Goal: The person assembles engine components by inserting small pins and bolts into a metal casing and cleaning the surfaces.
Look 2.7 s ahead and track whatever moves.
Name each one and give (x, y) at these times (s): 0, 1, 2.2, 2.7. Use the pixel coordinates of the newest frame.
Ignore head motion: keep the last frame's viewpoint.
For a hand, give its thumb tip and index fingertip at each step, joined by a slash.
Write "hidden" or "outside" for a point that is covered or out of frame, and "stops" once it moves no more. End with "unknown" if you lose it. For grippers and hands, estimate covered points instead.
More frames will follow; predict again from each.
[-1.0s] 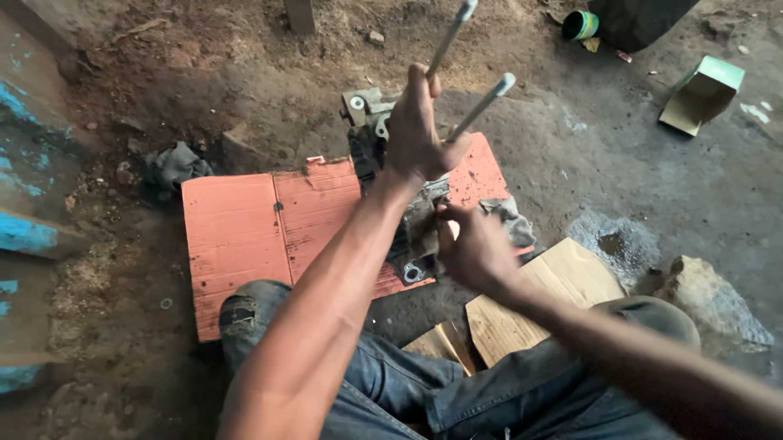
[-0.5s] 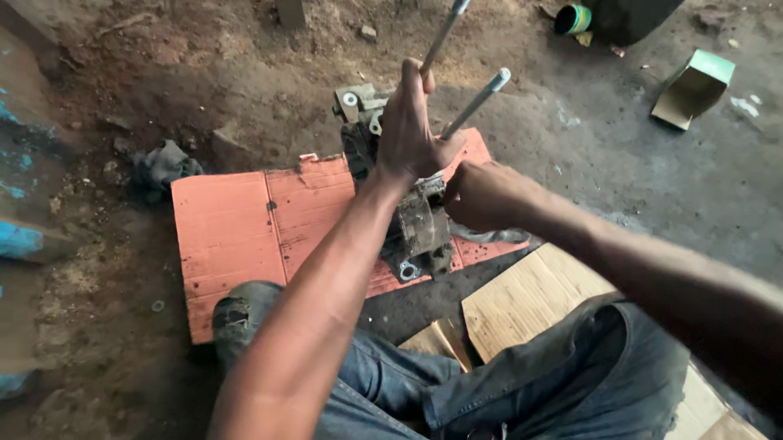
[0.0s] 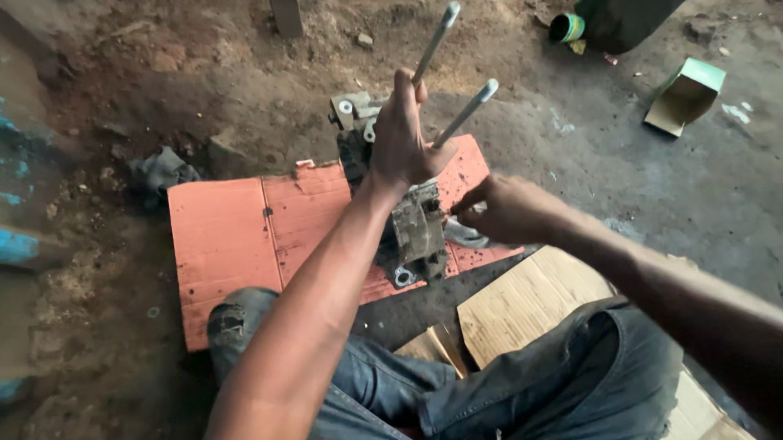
right hand: (467, 213)/(459, 211) (445, 223)/(431, 217) (446, 219)/(436, 211) (444, 219)/(438, 218)

